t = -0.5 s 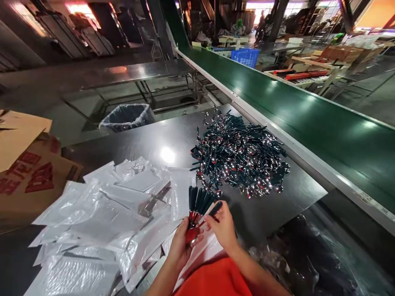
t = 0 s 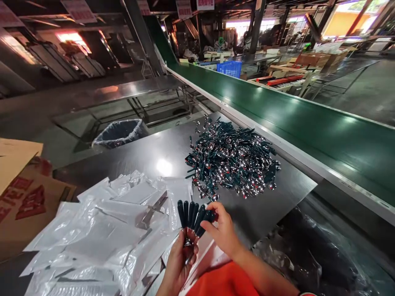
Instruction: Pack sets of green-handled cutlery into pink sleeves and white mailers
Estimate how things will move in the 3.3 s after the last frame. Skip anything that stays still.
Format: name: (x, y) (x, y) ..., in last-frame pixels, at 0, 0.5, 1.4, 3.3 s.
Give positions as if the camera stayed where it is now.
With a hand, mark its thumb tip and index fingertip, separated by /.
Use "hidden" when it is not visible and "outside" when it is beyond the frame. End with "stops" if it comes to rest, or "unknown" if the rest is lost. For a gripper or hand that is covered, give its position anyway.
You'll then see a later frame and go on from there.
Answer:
bunch of green-handled spoons: (192, 224) (193, 230) (199, 238) (221, 224)
left hand: (186, 229)/(189, 233) (189, 231)/(190, 237) (191, 238)/(196, 247) (204, 219)/(205, 224)
right hand: (202, 220)/(207, 210) (211, 229)/(208, 214) (210, 229)/(210, 230) (231, 208)/(233, 211)

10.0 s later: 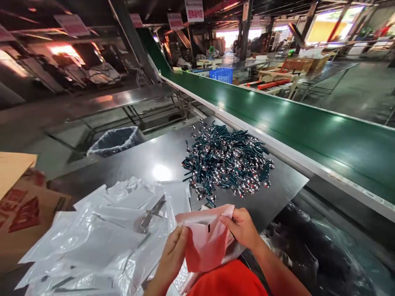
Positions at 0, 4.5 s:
white bubble mailer: (205, 238) (152, 238)
right hand: (219, 219)/(219, 227) (230, 171)/(228, 174)

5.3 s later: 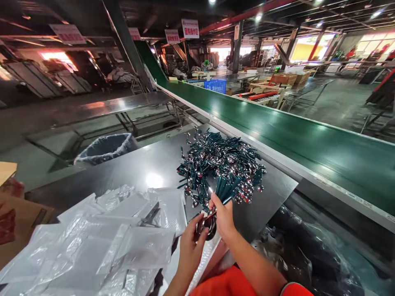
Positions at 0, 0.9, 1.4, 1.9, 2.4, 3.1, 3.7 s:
bunch of green-handled spoons: (215, 207) (204, 214) (204, 224) (200, 233) (192, 230) (189, 231) (192, 233)
left hand: (209, 228)/(203, 216) (192, 218)/(195, 210) (200, 228)/(200, 234) unknown
right hand: (211, 193)/(214, 202) (193, 217)/(193, 216) (190, 230)/(193, 229) (191, 244)/(192, 232) (189, 241)/(192, 221) (201, 223)/(198, 214) (202, 220)/(199, 219)

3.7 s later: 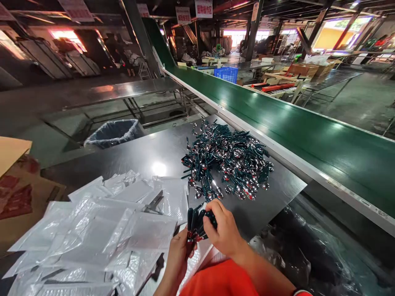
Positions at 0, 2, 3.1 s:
bunch of green-handled spoons: (196, 228) (190, 217) (197, 228)
left hand: (194, 224)/(194, 235) (189, 220)/(189, 222) (194, 227)/(195, 232)
right hand: (207, 216)/(203, 215) (199, 220)/(196, 208) (210, 215)/(211, 219)

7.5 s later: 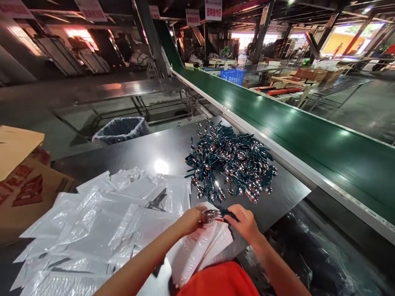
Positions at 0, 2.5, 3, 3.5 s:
white adhesive backing strip: hidden (294, 276) (281, 240) hidden
right hand: (227, 214)/(226, 211) (299, 283)/(294, 284) (293, 231)/(283, 238) (223, 214)/(219, 225)

